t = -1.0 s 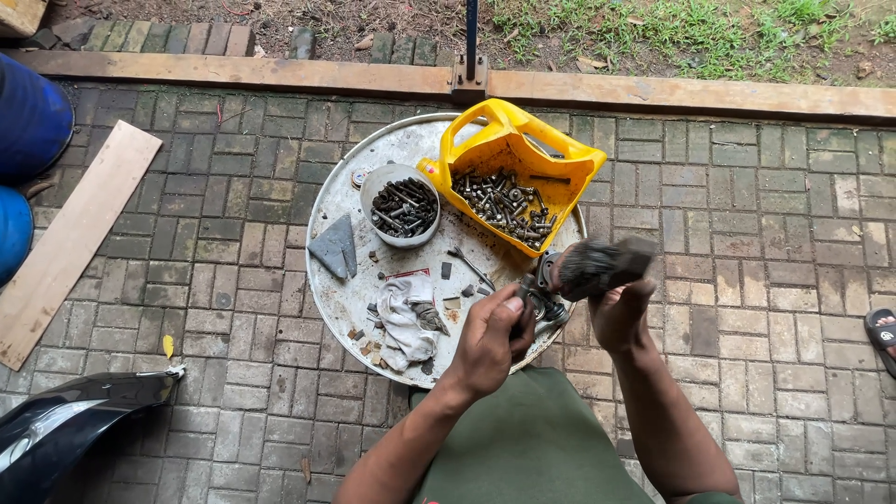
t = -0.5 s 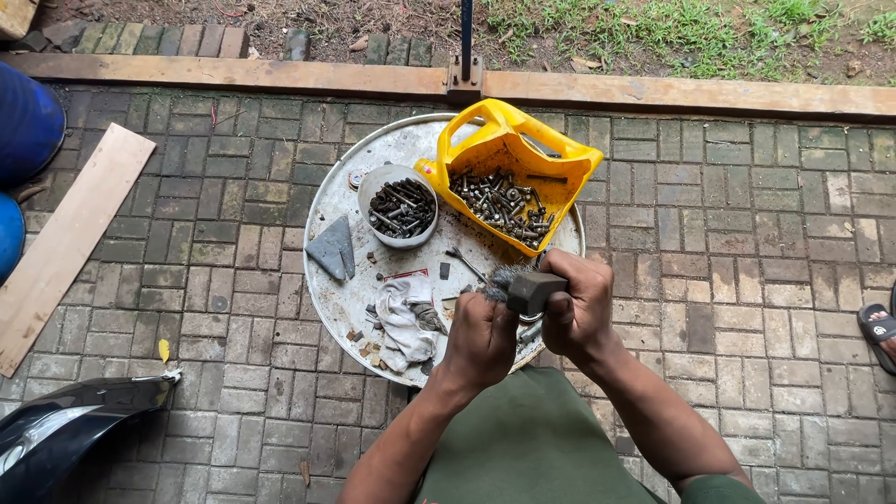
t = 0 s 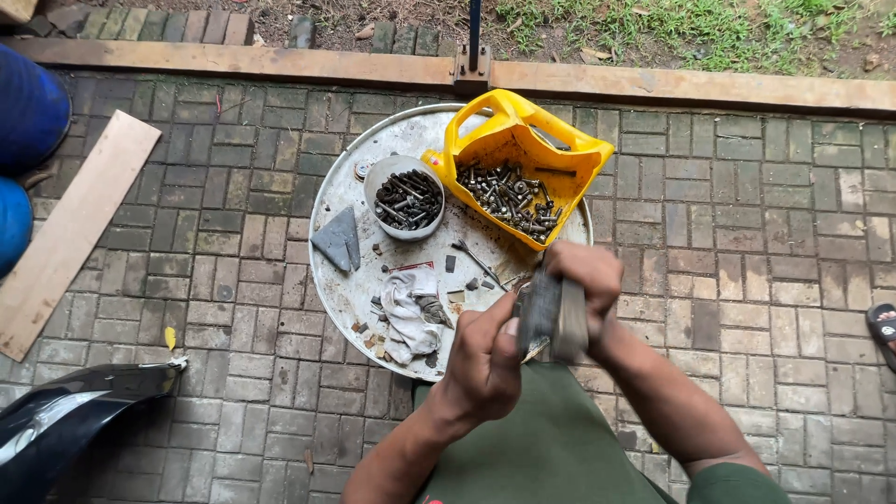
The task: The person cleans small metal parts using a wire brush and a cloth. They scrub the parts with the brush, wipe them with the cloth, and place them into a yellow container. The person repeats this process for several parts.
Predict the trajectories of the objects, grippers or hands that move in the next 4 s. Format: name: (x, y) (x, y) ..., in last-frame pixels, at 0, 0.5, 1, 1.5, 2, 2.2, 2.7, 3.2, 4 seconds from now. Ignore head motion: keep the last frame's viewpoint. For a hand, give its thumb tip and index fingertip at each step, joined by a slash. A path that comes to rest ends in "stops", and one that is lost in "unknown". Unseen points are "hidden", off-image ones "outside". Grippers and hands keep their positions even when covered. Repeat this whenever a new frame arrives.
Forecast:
wire brush: (553, 314) (571, 283) (587, 261) (595, 277) (529, 273) (493, 311) (463, 339) (460, 272) (439, 222)
small dark metal bolt: (519, 302) (503, 294) (513, 305) (506, 327) (442, 321) (440, 337) (395, 327) (374, 290) (355, 303)
left hand: (516, 325)/(516, 343) (497, 308)/(505, 329) (508, 320)/(507, 337) (499, 335)/(520, 361) (434, 342)/(438, 360) (432, 354)/(436, 369) (381, 336)/(396, 358) (359, 303)/(371, 332) (341, 322)/(347, 352)
right hand: (576, 316)/(555, 290) (599, 303)/(576, 266) (523, 312)/(552, 286) (507, 330)/(544, 314) (520, 291)/(536, 264) (524, 351)/(508, 287) (476, 378)/(460, 317) (455, 281)/(468, 272) (451, 236)/(457, 238)

